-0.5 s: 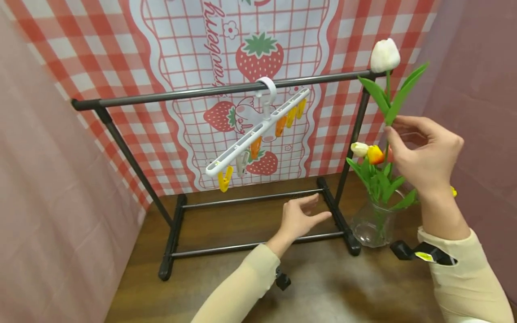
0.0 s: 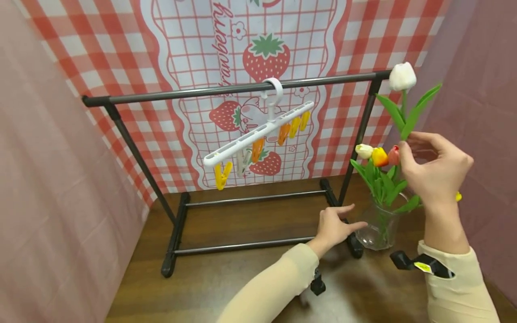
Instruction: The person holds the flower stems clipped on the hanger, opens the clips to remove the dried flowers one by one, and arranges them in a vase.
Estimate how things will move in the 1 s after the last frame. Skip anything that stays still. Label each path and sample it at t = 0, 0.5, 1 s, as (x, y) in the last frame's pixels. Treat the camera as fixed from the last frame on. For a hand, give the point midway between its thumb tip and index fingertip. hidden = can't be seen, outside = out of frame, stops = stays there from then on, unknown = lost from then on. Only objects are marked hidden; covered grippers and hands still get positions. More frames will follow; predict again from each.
white tulip with green stem and leaves: (403, 137) (396, 160) (395, 171)
left hand: (366, 212) (376, 215) (380, 214)
right hand: (409, 138) (402, 160) (401, 168)

